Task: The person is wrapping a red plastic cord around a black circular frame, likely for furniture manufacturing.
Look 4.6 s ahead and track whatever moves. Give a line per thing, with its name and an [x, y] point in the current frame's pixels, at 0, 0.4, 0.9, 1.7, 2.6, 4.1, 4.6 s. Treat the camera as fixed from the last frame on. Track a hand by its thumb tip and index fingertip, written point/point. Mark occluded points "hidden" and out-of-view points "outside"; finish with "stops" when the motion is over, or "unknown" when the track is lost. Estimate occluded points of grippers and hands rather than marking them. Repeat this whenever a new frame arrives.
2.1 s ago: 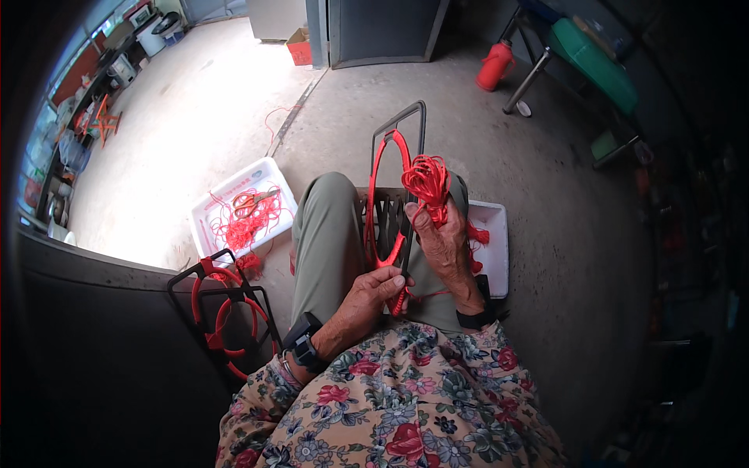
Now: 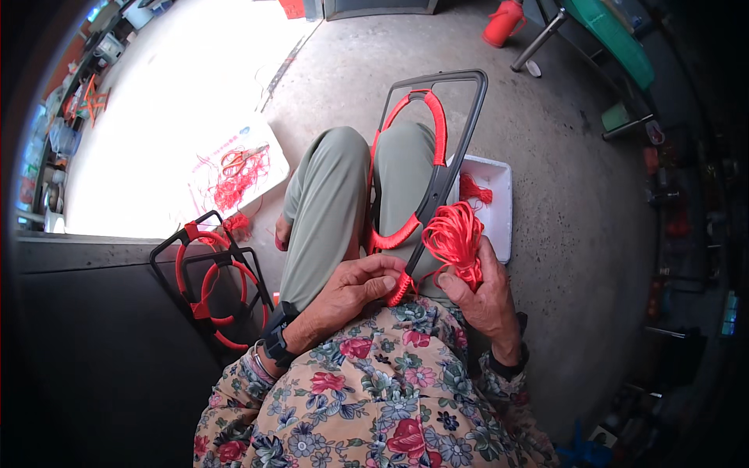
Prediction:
black frame with red-wrapped ring: [419, 175] [436, 174] [431, 172] [429, 175] [428, 173] [436, 181] [439, 181]
bundle of red plastic cord: [456, 240] [433, 242] [437, 221] [419, 233] [587, 277] [503, 254] [428, 299]
left hand: [398, 281]/[408, 271] [390, 251]/[389, 219] [400, 232]/[400, 222] [407, 261]/[407, 256] [420, 283]/[421, 278] [423, 271]/[425, 259] [407, 240]/[406, 246]
right hand: [449, 274]/[460, 237] [453, 262]/[456, 226] [463, 261]/[475, 249] [427, 271]/[431, 257] [586, 278]/[581, 280] [487, 291]/[490, 275] [449, 318]/[446, 295]

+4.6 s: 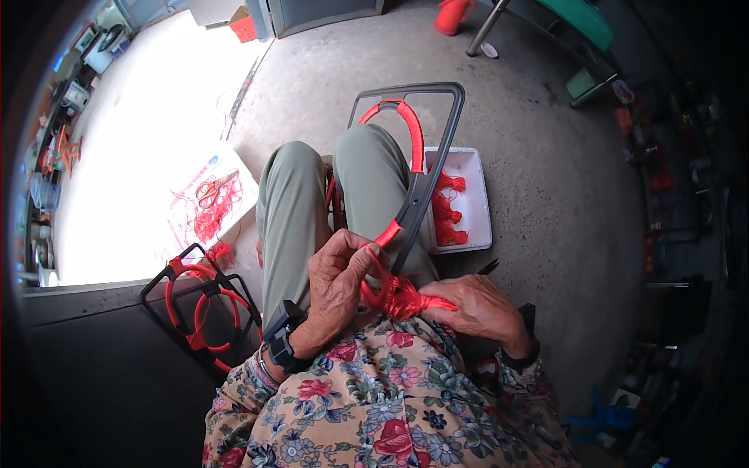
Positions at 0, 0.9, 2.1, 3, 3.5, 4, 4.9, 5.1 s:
black frame with red-wrapped ring: [394, 181] [396, 181] [393, 182] [395, 182] [404, 191] [387, 183] [367, 176] [378, 166]
bundle of red plastic cord: [407, 301] [404, 293] [551, 244] [426, 310] [462, 281] [493, 204] [415, 151] [421, 138]
left hand: [372, 245]/[373, 252] [376, 236]/[379, 243] [374, 258]/[381, 253] [397, 286]/[402, 264] [388, 284]/[393, 280] [386, 271]/[394, 268] [393, 233]/[402, 238] [394, 221]/[406, 227]
right hand: [432, 315]/[426, 293] [424, 293]/[424, 277] [571, 251]/[548, 246] [429, 316]/[426, 312] [458, 289]/[465, 299] [478, 214]/[477, 189] [400, 165]/[400, 142] [404, 152]/[404, 134]

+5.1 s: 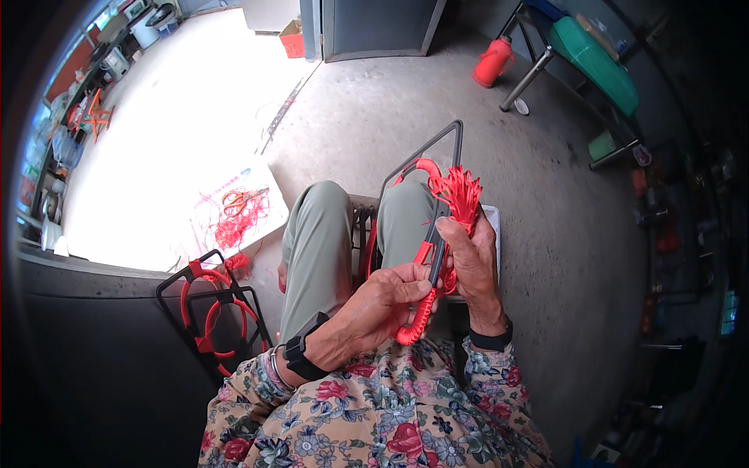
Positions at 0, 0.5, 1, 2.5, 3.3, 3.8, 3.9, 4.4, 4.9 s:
black frame with red-wrapped ring: [419, 228] [412, 217] [436, 214] [429, 220] [396, 201] [376, 193] [371, 187] [364, 170] [367, 167]
bundle of red plastic cord: [459, 208] [480, 212] [495, 235] [456, 236] [424, 238] [377, 254] [386, 234] [366, 210] [357, 210]
left hand: [426, 279]/[435, 284] [420, 267]/[431, 274] [442, 271]/[448, 272] [395, 300]/[412, 292] [376, 267]/[386, 263] [337, 253]/[347, 247] [335, 254]/[345, 247] [338, 271]/[329, 256] [325, 269]/[323, 258]
right hand: [444, 221]/[444, 201] [476, 210]/[469, 209] [489, 239]/[485, 241] [464, 248]/[453, 238] [417, 252]/[406, 252] [365, 274]/[364, 268] [373, 260]/[370, 259] [355, 235]/[352, 234] [345, 235]/[345, 234]

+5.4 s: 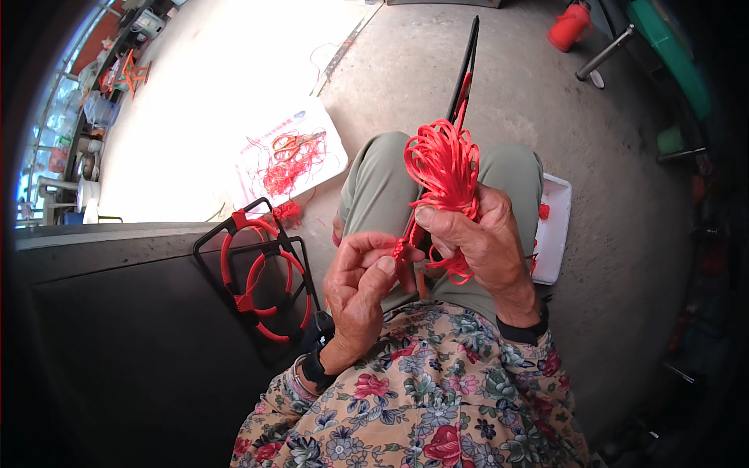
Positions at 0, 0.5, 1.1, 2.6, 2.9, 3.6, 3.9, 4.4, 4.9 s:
black frame with red-wrapped ring: [447, 126] [440, 165] [455, 183] [497, 206] [500, 197] [503, 210] [497, 210] [490, 204] [491, 201]
bundle of red plastic cord: [446, 181] [457, 192] [488, 213] [524, 257] [523, 251] [516, 280] [498, 283] [503, 275] [567, 253]
left hand: [388, 257]/[393, 239] [418, 265]/[401, 256] [439, 281]/[424, 265] [459, 303]/[463, 298] [458, 298]/[466, 295] [457, 284]/[458, 279] [458, 283]/[461, 281] [451, 272]/[458, 269] [447, 282]/[459, 270]
right hand: [430, 210]/[421, 206] [436, 222]/[439, 226] [463, 245]/[465, 246] [496, 273]/[494, 270] [492, 272]/[487, 265] [498, 295]/[493, 301] [470, 301]/[471, 294] [473, 296]/[475, 285] [547, 287]/[542, 267]

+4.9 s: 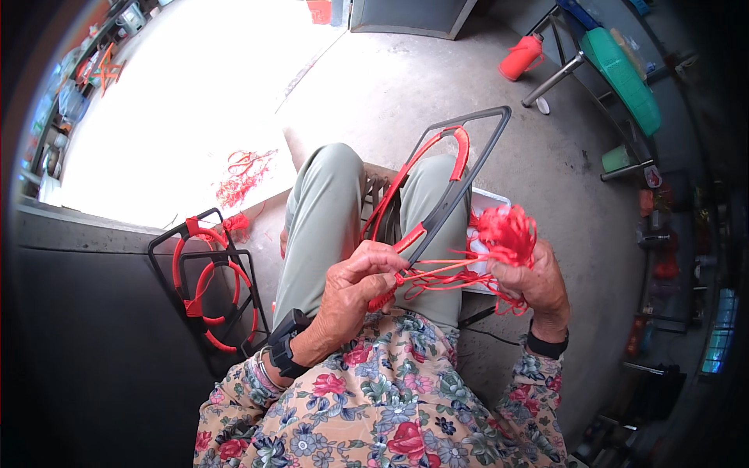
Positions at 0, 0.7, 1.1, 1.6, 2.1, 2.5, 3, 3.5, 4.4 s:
black frame with red-wrapped ring: [431, 199] [457, 192] [443, 179] [447, 184] [451, 198] [454, 215] [456, 223] [453, 219] [456, 216]
bundle of red plastic cord: [506, 243] [471, 220] [477, 226] [416, 276] [372, 259] [180, 125] [334, 236] [403, 270] [588, 305]
left hand: [391, 274]/[402, 264] [440, 276]/[440, 271] [431, 256]/[435, 213] [392, 283]/[426, 254] [334, 338]/[346, 329] [112, 130]/[110, 119] [325, 240]/[337, 234] [427, 277]/[421, 243] [422, 299]/[430, 286]
right hand: [489, 275]/[482, 259] [447, 259]/[435, 235] [470, 255]/[476, 225] [417, 288]/[422, 254] [460, 249]/[447, 236] [467, 249]/[466, 239] [491, 250]/[481, 247] [433, 293]/[434, 274] [612, 295]/[606, 283]

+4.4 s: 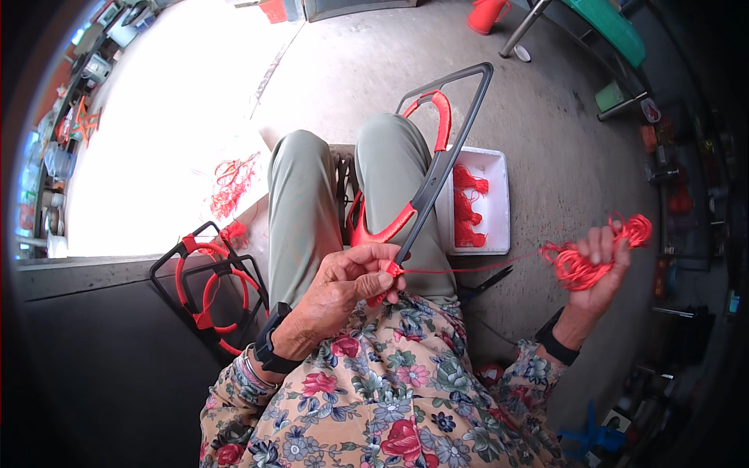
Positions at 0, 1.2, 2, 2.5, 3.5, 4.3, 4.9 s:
black frame with red-wrapped ring: [415, 178] [404, 151] [370, 146] [357, 142] [346, 141] [353, 145] [360, 148]
bundle of red plastic cord: [597, 254] [393, 184] [406, 186] [377, 216] [394, 200] [399, 215] [397, 202]
left hand: [392, 275]/[404, 259] [352, 244]/[365, 235] [337, 231]/[341, 235] [328, 233]/[346, 222] [324, 229]/[341, 217] [336, 231]/[350, 225] [342, 232]/[357, 224]
right hand: [624, 239]/[614, 226] [376, 211]/[385, 191] [378, 209]/[391, 195] [354, 244]/[360, 214] [366, 225]/[372, 201] [368, 242]/[372, 222] [377, 217]/[375, 222]

